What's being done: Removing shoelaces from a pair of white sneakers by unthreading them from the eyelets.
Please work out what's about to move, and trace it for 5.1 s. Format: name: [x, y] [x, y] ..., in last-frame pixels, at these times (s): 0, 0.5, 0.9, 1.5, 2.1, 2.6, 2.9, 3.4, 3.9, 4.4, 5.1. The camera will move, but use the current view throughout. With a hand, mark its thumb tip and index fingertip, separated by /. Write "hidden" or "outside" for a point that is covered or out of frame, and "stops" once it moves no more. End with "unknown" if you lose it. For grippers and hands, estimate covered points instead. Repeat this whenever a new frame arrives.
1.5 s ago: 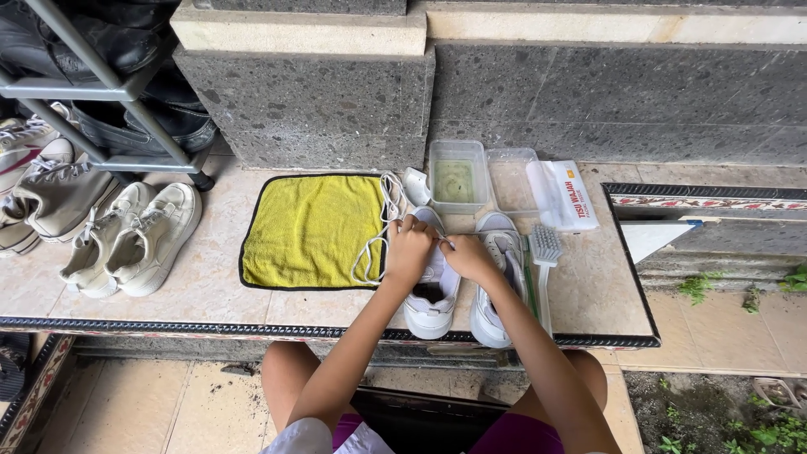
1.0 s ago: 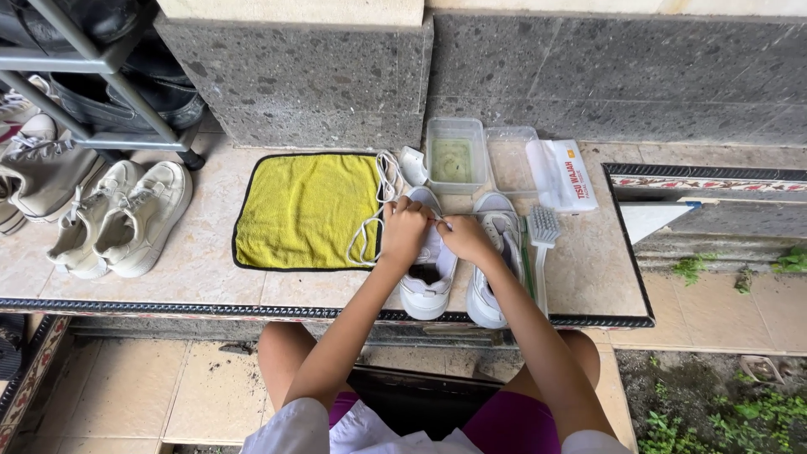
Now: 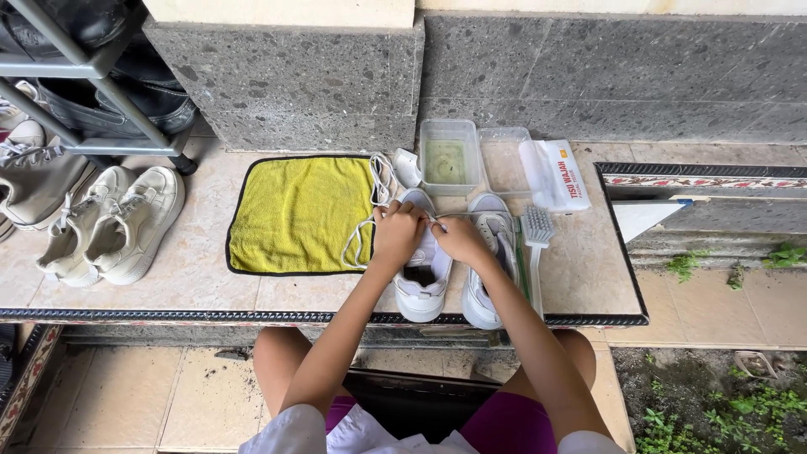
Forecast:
left hand: [425, 222]/[421, 221] [425, 224]/[418, 222] [423, 224]/[418, 223] [422, 222]/[417, 221] [419, 220]/[414, 217] [416, 219]/[411, 215] [415, 218]/[410, 214] [410, 216]/[406, 214] [408, 215]/[401, 212] [407, 215]/[399, 212] [423, 224]/[420, 220]

